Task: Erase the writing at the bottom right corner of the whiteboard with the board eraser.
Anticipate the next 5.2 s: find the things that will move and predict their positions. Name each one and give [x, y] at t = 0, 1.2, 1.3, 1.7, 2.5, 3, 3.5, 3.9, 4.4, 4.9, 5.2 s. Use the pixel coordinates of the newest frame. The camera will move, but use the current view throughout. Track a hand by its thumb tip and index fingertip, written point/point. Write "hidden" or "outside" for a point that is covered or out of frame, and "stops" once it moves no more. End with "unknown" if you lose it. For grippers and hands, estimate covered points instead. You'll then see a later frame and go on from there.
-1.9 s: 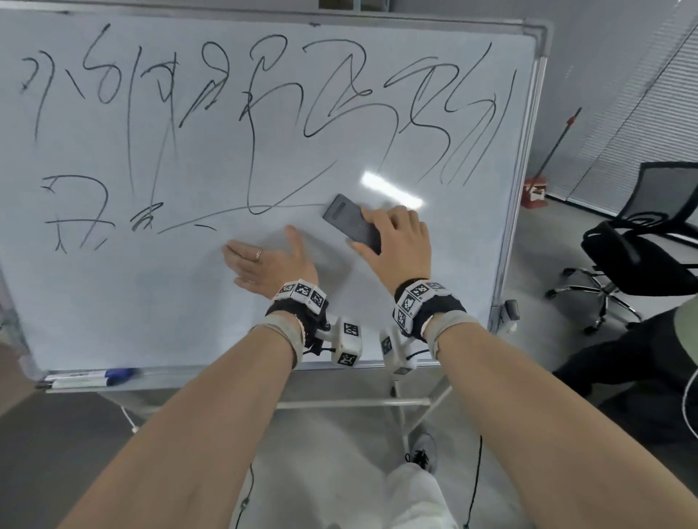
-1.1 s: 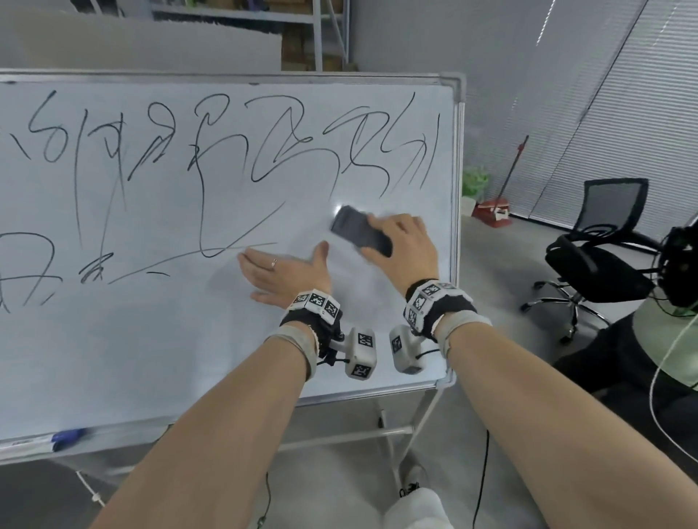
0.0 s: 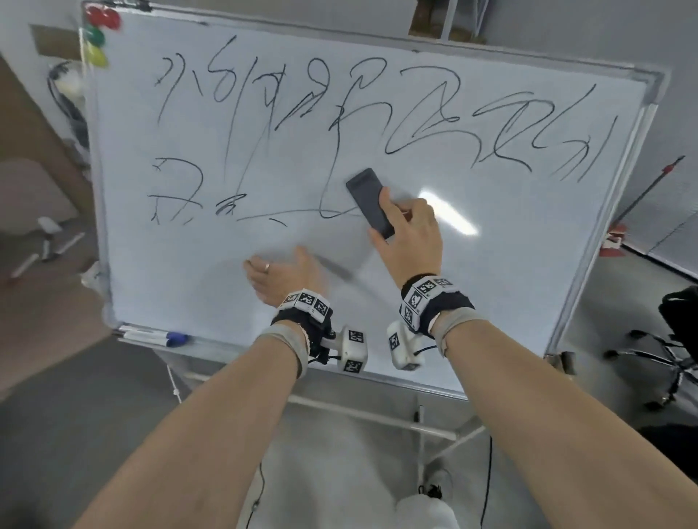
dark gray board eraser: [372, 202] [227, 241] [226, 241] [215, 202] [168, 204] [138, 201] [126, 241] [133, 202] [171, 158] [133, 166] [141, 176]
left hand: [297, 251]/[257, 258] [192, 249]/[176, 263] [185, 251]/[171, 266] [181, 245]/[159, 255] [141, 259]/[153, 273] [142, 273]/[145, 281] [130, 270]/[128, 277] [104, 235]/[80, 237] [107, 167]/[101, 177] [95, 170]/[108, 189] [100, 171]/[113, 191]
right hand: [373, 231]/[385, 196] [241, 266]/[237, 230] [240, 265]/[235, 229] [230, 229]/[226, 191] [185, 227]/[178, 190] [156, 222]/[145, 187] [140, 261]/[134, 228] [150, 224]/[145, 191] [178, 182]/[185, 145] [137, 193]/[147, 158] [152, 203]/[155, 166]

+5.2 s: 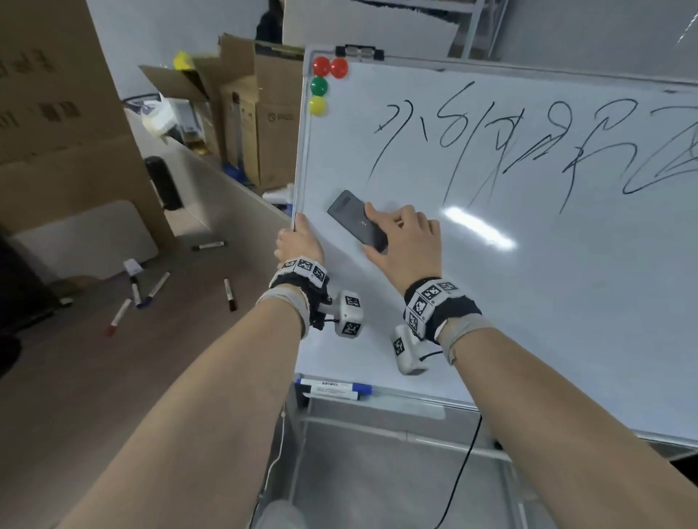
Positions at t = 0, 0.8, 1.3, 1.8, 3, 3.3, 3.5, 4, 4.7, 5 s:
dark gray board eraser: [358, 220] [389, 189] [392, 94] [386, 185] [469, 101] [505, 108] [422, 113] [451, 100] [434, 210] [538, 133]
left hand: [296, 216]/[291, 233] [295, 212]/[293, 228] [302, 140]/[299, 158] [303, 140]/[300, 163] [298, 145]/[307, 171] [297, 158]/[291, 178] [286, 170]/[285, 193] [284, 183]/[282, 195] [313, 195]/[288, 208] [365, 168]/[320, 151]
right hand: [369, 247]/[373, 209] [391, 215]/[405, 179] [400, 121]/[410, 69] [394, 204]/[393, 161] [462, 126]/[494, 84] [484, 132]/[526, 97] [417, 140]/[440, 95] [444, 128]/[474, 81] [437, 231]/[448, 189] [524, 159]/[565, 117]

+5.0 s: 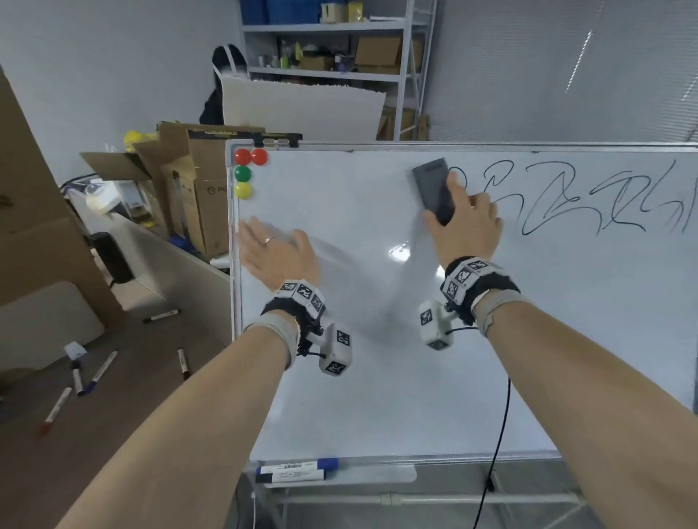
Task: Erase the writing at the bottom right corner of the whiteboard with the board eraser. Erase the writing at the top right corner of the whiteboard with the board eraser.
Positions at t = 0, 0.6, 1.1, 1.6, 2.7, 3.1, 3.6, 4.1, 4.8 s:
dark gray board eraser: [435, 191] [436, 206] [429, 195] [440, 204] [444, 181] [514, 183] [500, 236] [516, 238] [499, 205]
left hand: [292, 234]/[249, 223] [318, 236]/[254, 239] [318, 241]/[254, 240] [346, 218]/[294, 206] [372, 157]/[372, 141] [371, 159]/[371, 141] [388, 160]/[371, 143] [460, 164]/[444, 141] [440, 160]/[432, 144]
right hand: [429, 213]/[454, 177] [427, 225]/[452, 192] [424, 218]/[448, 182] [435, 226]/[461, 190] [438, 200]/[467, 163] [498, 199]/[536, 171] [503, 259]/[519, 227] [521, 260]/[532, 227] [494, 226]/[515, 199]

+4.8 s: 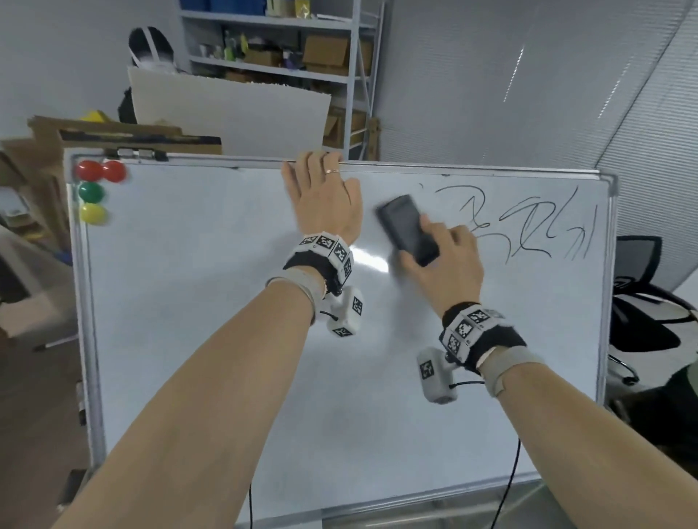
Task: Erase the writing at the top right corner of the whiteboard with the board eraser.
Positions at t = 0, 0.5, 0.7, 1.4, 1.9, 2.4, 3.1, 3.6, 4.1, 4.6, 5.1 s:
dark gray board eraser: [407, 229] [436, 186] [409, 196] [494, 191] [516, 228] [517, 241] [575, 226] [547, 213] [606, 203] [619, 206] [604, 234]
left hand: [343, 181]/[338, 161] [343, 184]/[342, 159] [338, 185]/[338, 160] [353, 180]/[346, 161] [426, 177]/[413, 158] [444, 178]/[436, 163] [484, 179]/[467, 166] [487, 169]/[471, 172] [495, 173]/[473, 170] [519, 183]/[498, 167] [525, 183]/[499, 166]
right hand: [402, 252]/[423, 223] [424, 208]/[448, 188] [405, 221]/[426, 193] [480, 209]/[506, 194] [505, 246]/[530, 231] [509, 260]/[534, 241] [564, 242]/[590, 225] [540, 234]/[557, 197] [594, 219]/[624, 190] [606, 221]/[637, 193] [590, 253]/[619, 221]

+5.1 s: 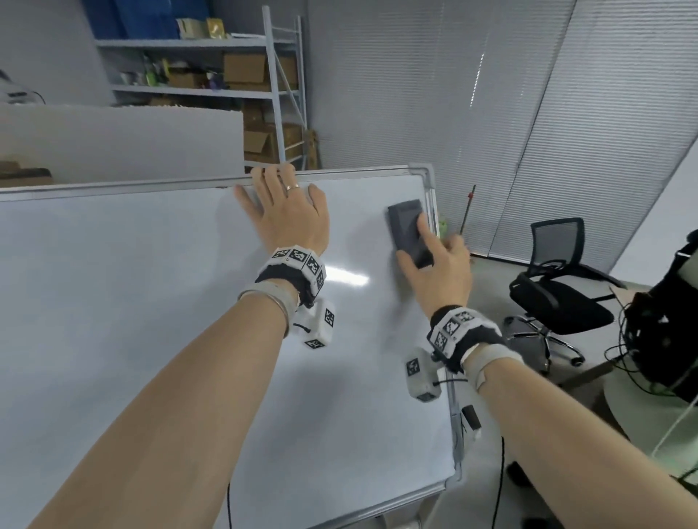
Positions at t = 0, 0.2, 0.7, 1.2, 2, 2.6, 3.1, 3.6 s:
dark gray board eraser: [410, 232] [394, 234] [409, 241] [379, 281] [352, 375] [233, 381] [78, 465] outside
left hand: [308, 187]/[287, 171] [300, 187]/[282, 170] [319, 198]/[290, 170] [313, 202]/[282, 173] [292, 295]/[265, 260] [83, 416]/[36, 380] outside outside
right hand: [400, 254]/[423, 217] [392, 256]/[407, 217] [403, 263]/[421, 231] [382, 304]/[392, 272] [355, 399]/[363, 360] [229, 410]/[254, 375] [91, 495]/[99, 450] outside

